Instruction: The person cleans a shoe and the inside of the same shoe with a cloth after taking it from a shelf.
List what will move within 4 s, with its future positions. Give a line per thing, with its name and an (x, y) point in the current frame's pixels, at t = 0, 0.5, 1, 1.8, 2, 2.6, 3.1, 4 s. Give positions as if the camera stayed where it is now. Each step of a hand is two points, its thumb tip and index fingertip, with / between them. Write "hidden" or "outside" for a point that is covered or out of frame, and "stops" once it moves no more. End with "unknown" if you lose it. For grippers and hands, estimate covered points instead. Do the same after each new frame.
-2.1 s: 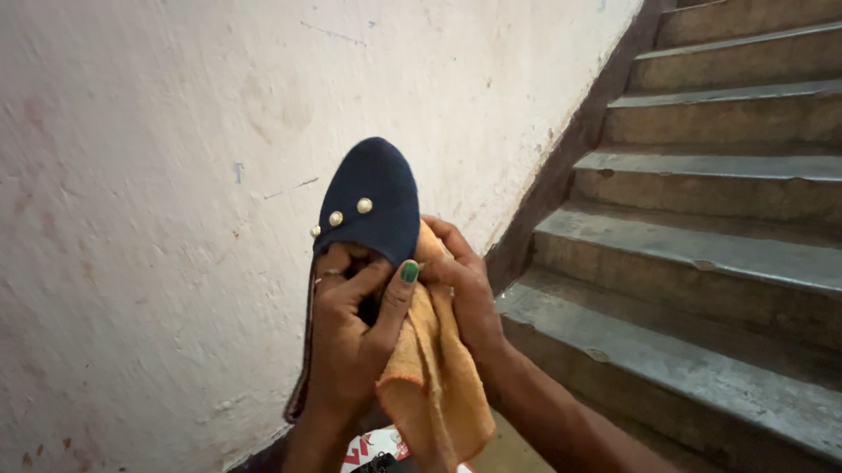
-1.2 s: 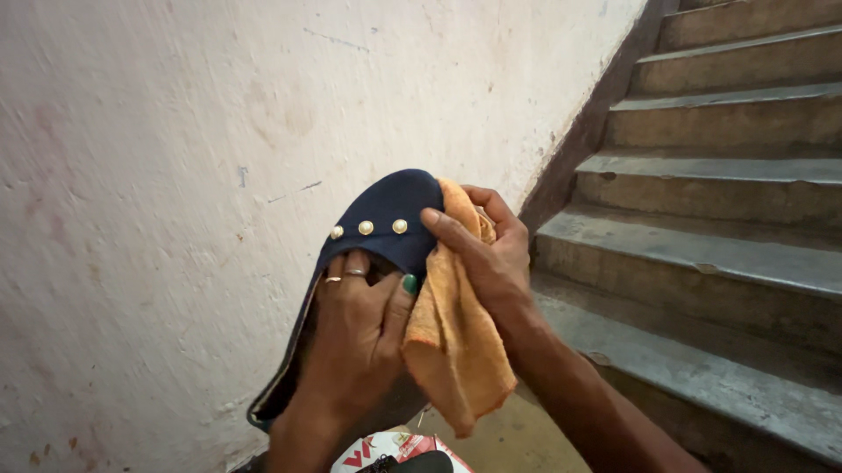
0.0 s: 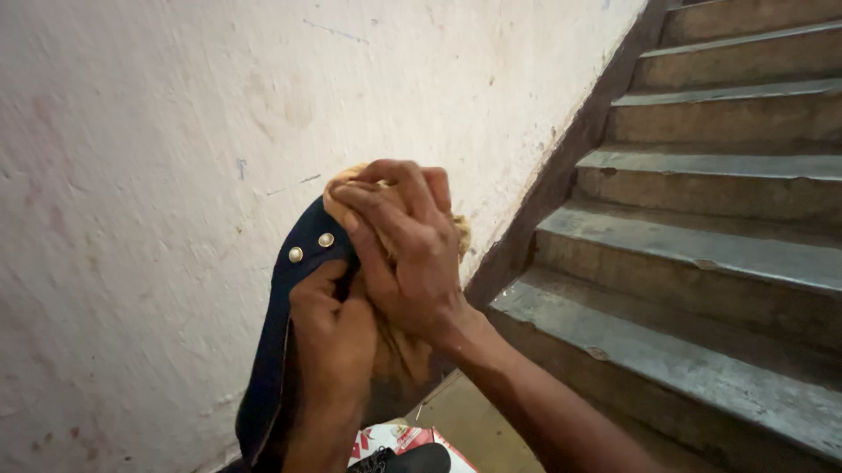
navy flat shoe with three pearls: (300, 282) (302, 251) (322, 244) (415, 239) (392, 257) (357, 283) (338, 290) (354, 312)
orange cloth: (392, 269) (375, 335) (396, 373) (476, 326) (477, 338) (443, 360) (480, 320) (475, 368)
left hand: (362, 280)/(369, 293) (361, 287)/(364, 249) (308, 242)/(331, 210) (373, 253)/(381, 226) (321, 235)/(343, 222) (281, 245)/(360, 235) (252, 252)/(318, 233) (292, 246)/(348, 242)
right hand: (348, 214)/(340, 185) (373, 265)/(355, 249) (346, 326)/(366, 285) (458, 230)/(460, 219) (446, 237)/(444, 223) (400, 278)/(404, 263) (475, 245)/(457, 246) (457, 295)/(469, 291)

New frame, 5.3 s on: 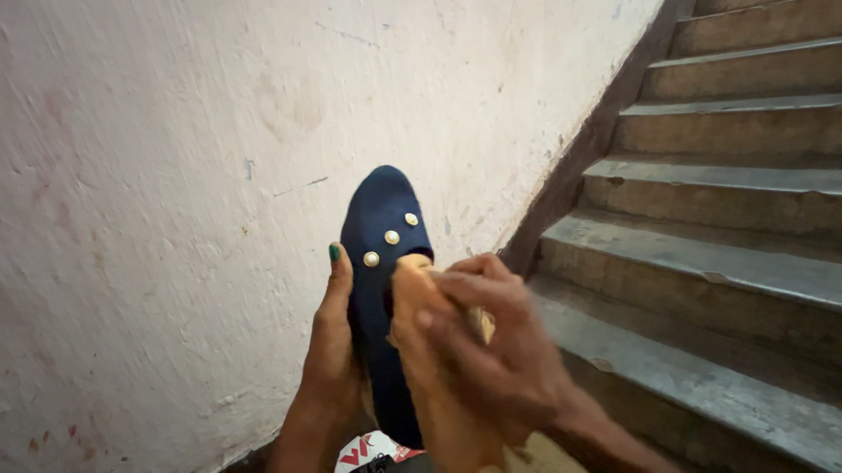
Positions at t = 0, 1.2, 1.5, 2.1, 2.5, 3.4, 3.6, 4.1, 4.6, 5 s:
navy flat shoe with three pearls: (379, 302) (352, 314) (366, 311) (338, 314) (344, 318) (349, 337) (353, 335) (349, 335) (320, 332) (353, 328)
orange cloth: (441, 374) (393, 374) (420, 398) (406, 354) (407, 354) (406, 365) (404, 337) (387, 346) (366, 356) hidden
left hand: (334, 251)/(408, 255) (312, 226)/(390, 260) (324, 229)/(392, 246) (292, 232)/(371, 248) (290, 242)/(358, 247) (300, 242)/(354, 257) (299, 244)/(357, 259) (296, 235)/(352, 254) (260, 228)/(321, 240) (291, 227)/(348, 237)
right hand: (428, 321)/(420, 312) (382, 385)/(344, 339) (390, 324)/(372, 268) (348, 342)/(335, 282) (357, 337)/(332, 299) (414, 329)/(418, 292) (385, 364)/(402, 311) (364, 357)/(353, 305) (349, 351)/(323, 296) (367, 303)/(362, 277)

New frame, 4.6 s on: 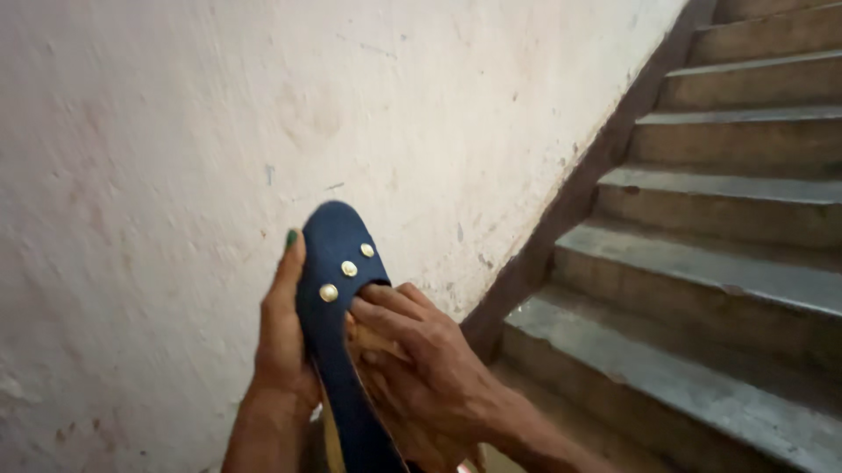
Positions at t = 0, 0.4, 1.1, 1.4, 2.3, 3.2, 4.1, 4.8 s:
navy flat shoe with three pearls: (339, 336) (371, 333) (355, 331) (347, 342) (360, 332) (334, 319) (325, 315) (318, 312)
orange cloth: (384, 361) hidden hidden hidden (397, 337) (370, 332) (357, 339) (352, 321)
left hand: (284, 234)/(342, 246) (314, 233)/(368, 244) (300, 233)/(361, 245) (301, 246)/(356, 261) (310, 237)/(378, 265) (268, 223)/(357, 245) (238, 221)/(340, 230) (239, 221)/(334, 228)
right hand: (368, 355)/(344, 301) (385, 309)/(382, 283) (374, 323)/(371, 291) (366, 356)/(341, 335) (372, 393)/(364, 329) (362, 383)/(343, 355) (354, 408)/(339, 376) (349, 372)/(329, 340)

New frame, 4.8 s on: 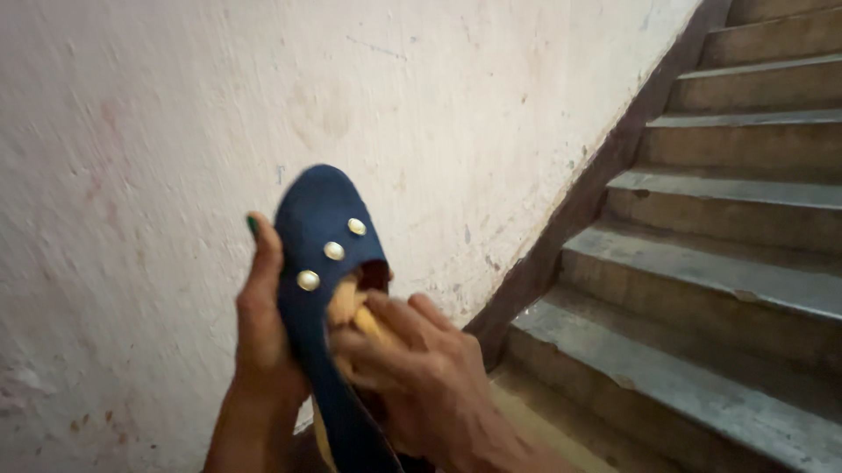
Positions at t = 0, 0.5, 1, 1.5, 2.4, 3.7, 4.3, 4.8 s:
navy flat shoe with three pearls: (326, 315) (324, 316) (293, 309) (338, 322) (397, 295) (385, 249) (383, 232) (375, 228)
orange cloth: (360, 326) (358, 332) (331, 376) (376, 313) (437, 255) (396, 323) (393, 313) (395, 249)
left hand: (249, 223)/(343, 231) (256, 220)/(352, 235) (186, 209)/(305, 211) (270, 227)/(355, 238) (342, 237)/(407, 266) (326, 261)/(369, 270) (314, 257)/(356, 258) (315, 257)/(355, 260)
right hand: (357, 378)/(337, 345) (335, 378)/(328, 348) (344, 454)/(325, 433) (366, 342)/(350, 307) (427, 278)/(412, 246) (370, 389)/(376, 362) (397, 375)/(380, 354) (392, 313)/(372, 274)

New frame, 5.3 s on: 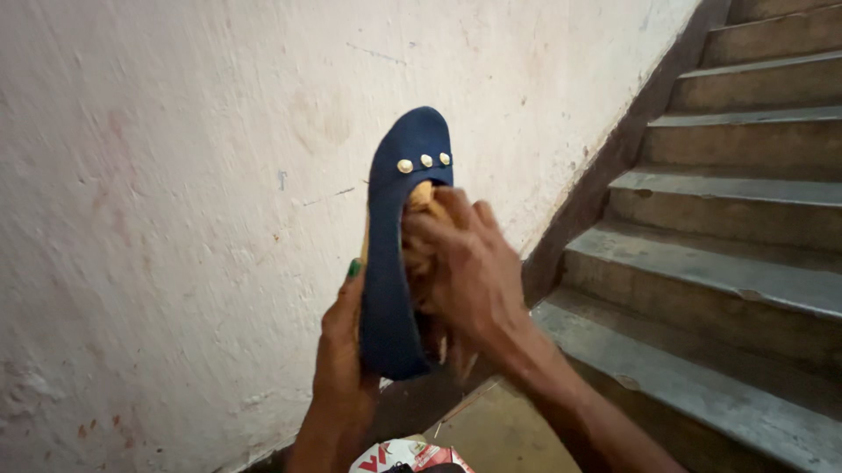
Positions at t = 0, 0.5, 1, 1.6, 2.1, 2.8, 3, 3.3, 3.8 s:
navy flat shoe with three pearls: (400, 244) (389, 241) (381, 242) (386, 255) (379, 258) (369, 310) (351, 305) (374, 298) (351, 278)
orange cloth: (422, 234) (411, 239) (402, 249) (401, 276) (393, 293) (382, 297) (367, 324) (389, 266) (373, 306)
left hand: (353, 276)/(386, 268) (344, 274)/(376, 268) (336, 275)/(368, 267) (344, 280)/(375, 276) (332, 284)/(362, 270) (318, 259)/(392, 263) (294, 253)/(372, 276) (311, 258)/(389, 248) (285, 240)/(357, 233)
right hand: (420, 268)/(403, 227) (412, 288)/(398, 232) (409, 307)/(386, 266) (416, 316)/(389, 292) (401, 349)/(378, 319) (390, 343)/(370, 318) (394, 382)/(366, 361) (392, 298)/(380, 283) (405, 357)/(379, 343)

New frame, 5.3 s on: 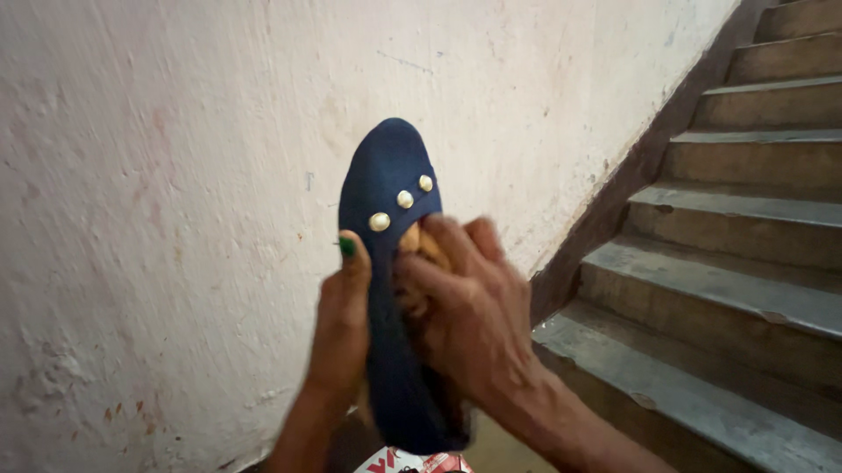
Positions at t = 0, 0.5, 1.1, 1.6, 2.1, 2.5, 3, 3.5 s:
navy flat shoe with three pearls: (392, 282) (358, 263) (355, 268) (316, 280) (311, 259) (317, 277) (236, 341) outside
orange cloth: (416, 260) (381, 295) (387, 319) (364, 340) (509, 225) (465, 376) (389, 426) outside
left hand: (339, 239)/(399, 269) (297, 230)/(358, 270) (300, 236)/(352, 282) (267, 252)/(326, 290) (214, 248)/(289, 226) (228, 247)/(315, 276) (85, 369)/(163, 329) outside
right hand: (414, 297)/(403, 270) (396, 344)/(377, 331) (433, 377)/(389, 357) (413, 400)/(383, 389) (515, 183)/(484, 162) (395, 310)/(376, 299) (336, 410)/(323, 311) outside

